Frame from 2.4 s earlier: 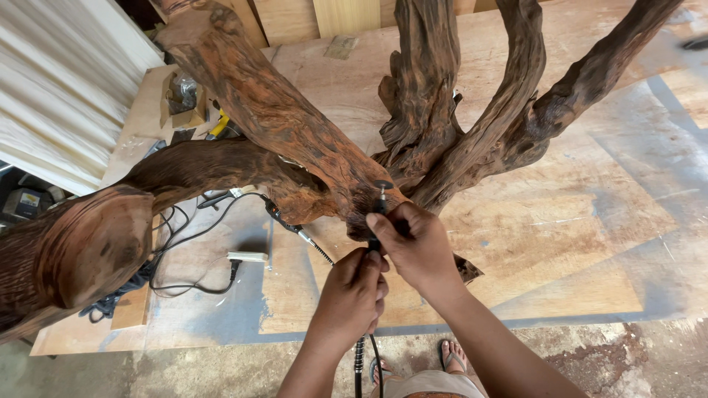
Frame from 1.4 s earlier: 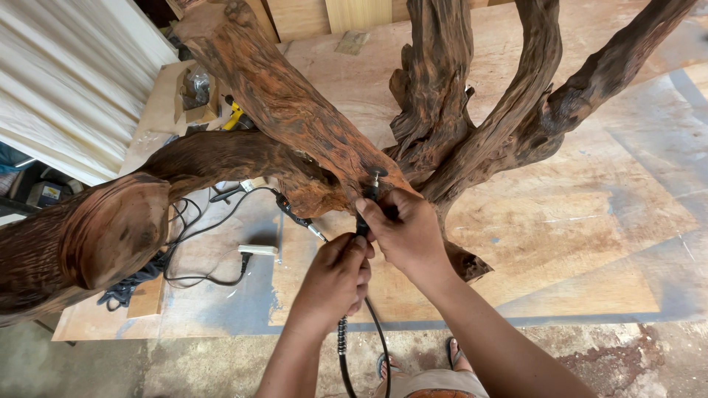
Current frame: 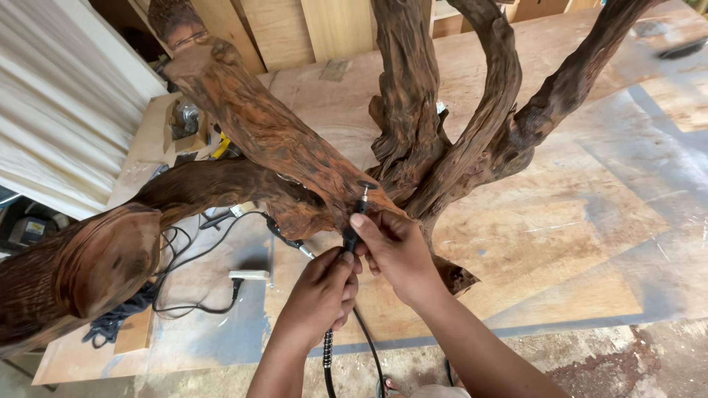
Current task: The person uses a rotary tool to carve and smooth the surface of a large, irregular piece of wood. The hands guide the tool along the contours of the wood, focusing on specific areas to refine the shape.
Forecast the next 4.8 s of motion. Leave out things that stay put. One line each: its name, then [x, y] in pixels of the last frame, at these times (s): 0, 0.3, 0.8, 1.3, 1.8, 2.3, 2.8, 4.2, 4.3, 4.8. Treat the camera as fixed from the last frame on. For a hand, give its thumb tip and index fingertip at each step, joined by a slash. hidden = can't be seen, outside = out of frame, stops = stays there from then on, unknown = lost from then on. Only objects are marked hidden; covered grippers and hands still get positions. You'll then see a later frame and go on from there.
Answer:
black rotary tool handpiece with flexible shaft: [355, 226] [380, 235] [384, 231] [380, 227] [374, 227] [382, 231] stops
left hand: [349, 253]/[357, 274] [374, 260]/[382, 287] [383, 262]/[386, 268] [387, 255]/[387, 252] [380, 255]/[381, 242] [388, 257]/[394, 255] [389, 257]/[395, 251] [388, 255]/[397, 246] [387, 255]/[397, 249] [389, 254]/[402, 255]
right hand: [355, 218]/[361, 242] [380, 239]/[363, 247] [384, 237]/[370, 242] [380, 232]/[371, 243] [371, 232]/[361, 243] [379, 234]/[375, 251] [380, 234]/[373, 249] [380, 232]/[379, 251] [378, 232]/[390, 254] [382, 234]/[385, 254]

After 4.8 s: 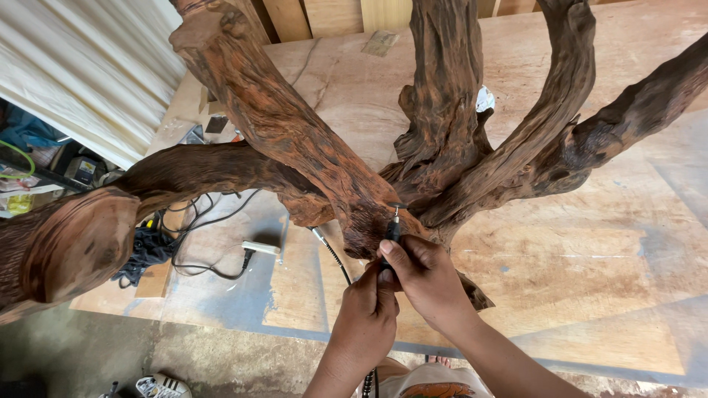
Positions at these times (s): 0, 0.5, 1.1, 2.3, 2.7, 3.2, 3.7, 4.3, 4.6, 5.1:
black rotary tool handpiece with flexible shaft: [391, 239] [384, 238] [381, 237] [385, 238] [383, 237] [381, 236] [381, 237] [383, 238] [382, 235] [375, 231]
left hand: [388, 270]/[403, 272] [382, 269]/[395, 288] [377, 266]/[389, 288] [382, 265]/[399, 284] [381, 266]/[388, 293] [379, 266]/[388, 291] [379, 265]/[385, 295] [376, 266]/[378, 294] [376, 264]/[379, 291] [365, 262]/[372, 287]
right hand: [385, 245]/[385, 267] [377, 246]/[406, 269] [375, 242]/[398, 266] [377, 244]/[402, 270] [376, 243]/[401, 268] [375, 243]/[402, 269] [373, 243]/[401, 269] [376, 235]/[401, 266] [375, 234]/[394, 264] [366, 232]/[391, 264]

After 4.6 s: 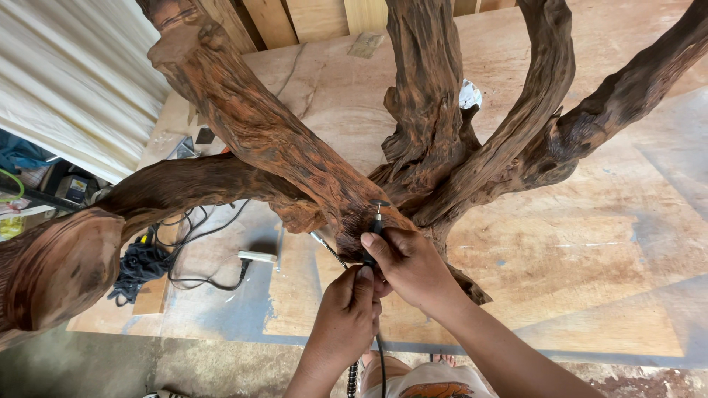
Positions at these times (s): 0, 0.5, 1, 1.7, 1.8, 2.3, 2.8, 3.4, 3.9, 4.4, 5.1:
black rotary tool handpiece with flexible shaft: [373, 238] [366, 234] [366, 234] [365, 233] [364, 233] [354, 228] [369, 232] [371, 233] [374, 232] [373, 234] [366, 232]
left hand: [369, 267]/[373, 294] [357, 266]/[365, 290] [356, 264]/[359, 292] [354, 262]/[358, 289] [353, 261]/[357, 290] [342, 253]/[346, 286] [360, 259]/[363, 290] [362, 263]/[374, 290] [368, 260]/[382, 290] [364, 263]/[378, 291] [359, 260]/[376, 289]
right hand: [366, 237]/[386, 266] [357, 235]/[383, 266] [355, 234]/[362, 262] [355, 232]/[359, 266] [353, 231]/[364, 265] [343, 225]/[346, 260] [359, 228]/[365, 263] [362, 230]/[378, 271] [368, 229]/[382, 269] [364, 231]/[379, 271] [358, 229]/[378, 266]

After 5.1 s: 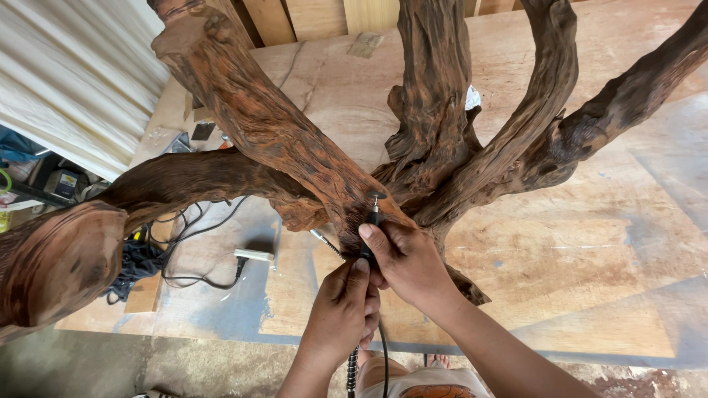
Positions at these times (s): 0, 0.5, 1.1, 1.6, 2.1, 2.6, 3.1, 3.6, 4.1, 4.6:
black rotary tool handpiece with flexible shaft: [371, 230] [371, 230] [368, 228] [362, 225] [358, 221] [391, 241] [390, 241] [388, 240] stops
left hand: [362, 258]/[379, 288] [361, 259]/[378, 288] [356, 255]/[366, 287] [349, 248]/[364, 284] [344, 244]/[359, 280] [388, 270]/[396, 299] [386, 270]/[388, 300] stops
right hand: [363, 227]/[382, 264] [362, 225]/[380, 267] [360, 223]/[373, 270] [352, 219]/[361, 267] [349, 215]/[356, 257] [386, 236]/[407, 270] [384, 236]/[405, 268] [381, 237]/[400, 267] [379, 240]/[397, 266] [377, 243]/[393, 261]

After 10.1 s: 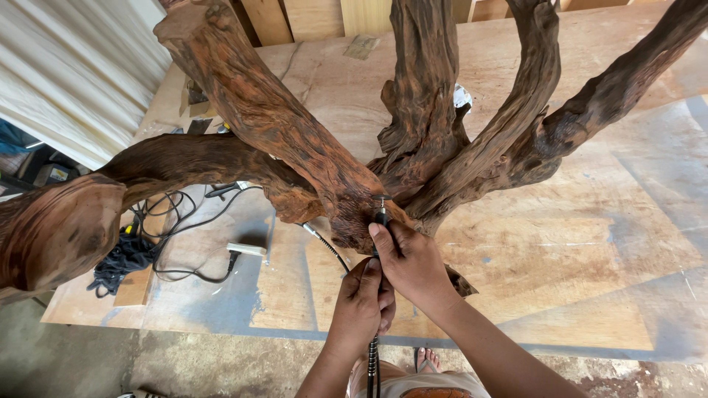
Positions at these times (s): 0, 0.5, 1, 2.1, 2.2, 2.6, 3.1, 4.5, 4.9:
black rotary tool handpiece with flexible shaft: [378, 230] [395, 233] [393, 234] [393, 239] [392, 238] [395, 239] [394, 237] stops
left hand: [377, 260]/[381, 288] [385, 255]/[387, 283] [385, 270]/[387, 286] [379, 278]/[388, 291] [381, 272]/[387, 290] stops
right hand: [374, 228]/[391, 254] [386, 234]/[393, 268] [390, 237]/[407, 265] [388, 242]/[403, 269] [387, 241]/[403, 268] [389, 241]/[406, 268] [390, 241]/[401, 266] [384, 244]/[399, 267] [383, 244]/[402, 267]

